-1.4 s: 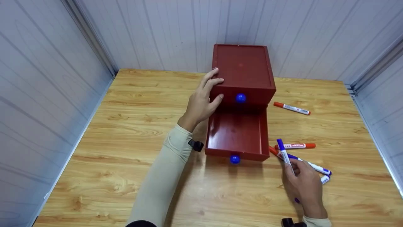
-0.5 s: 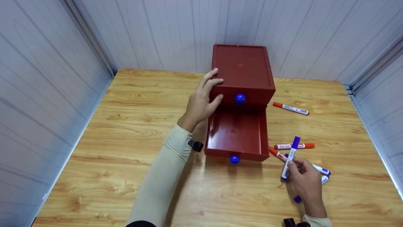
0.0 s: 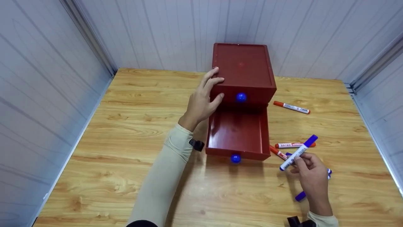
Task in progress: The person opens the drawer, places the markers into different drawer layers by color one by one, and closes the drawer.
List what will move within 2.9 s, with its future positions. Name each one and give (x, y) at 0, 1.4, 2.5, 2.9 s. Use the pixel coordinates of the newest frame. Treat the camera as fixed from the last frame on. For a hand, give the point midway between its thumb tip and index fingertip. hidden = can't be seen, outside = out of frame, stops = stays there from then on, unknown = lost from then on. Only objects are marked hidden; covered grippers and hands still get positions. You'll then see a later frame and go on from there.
blue-capped white marker: (298, 153) (311, 131) (290, 115) (277, 115)
right hand: (294, 154) (303, 132) (285, 118) (273, 118)

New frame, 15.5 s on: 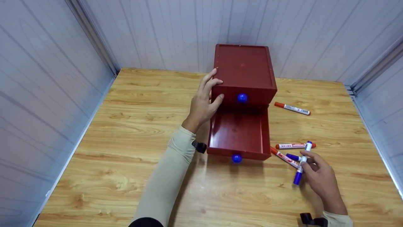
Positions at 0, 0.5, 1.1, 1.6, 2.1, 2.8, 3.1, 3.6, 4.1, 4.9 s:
blue-capped white marker: (303, 163) (304, 157) (309, 148) (308, 142) (300, 137) (293, 129) (288, 127) (276, 125) (263, 124) (252, 122)
right hand: (300, 155) (300, 152) (301, 145) (300, 139) (293, 134) (286, 125) (280, 123) (269, 122) (255, 123) (243, 125)

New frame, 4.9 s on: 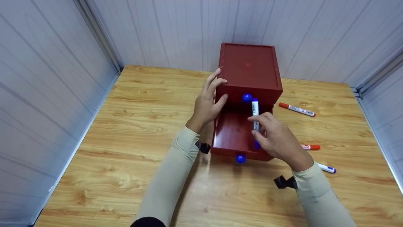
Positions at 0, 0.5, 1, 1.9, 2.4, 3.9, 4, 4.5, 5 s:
blue-capped white marker: (256, 123) (246, 129) (244, 135) (238, 146) stops
right hand: (248, 125) (238, 133) (237, 139) (236, 141) (243, 134) (283, 141) (284, 142) (290, 143) (300, 147)

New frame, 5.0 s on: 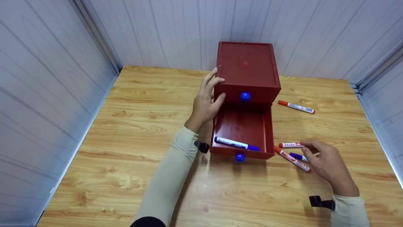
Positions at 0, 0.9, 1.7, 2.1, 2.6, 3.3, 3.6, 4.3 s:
right hand: (299, 145) (305, 155) (305, 160) (304, 159) stops

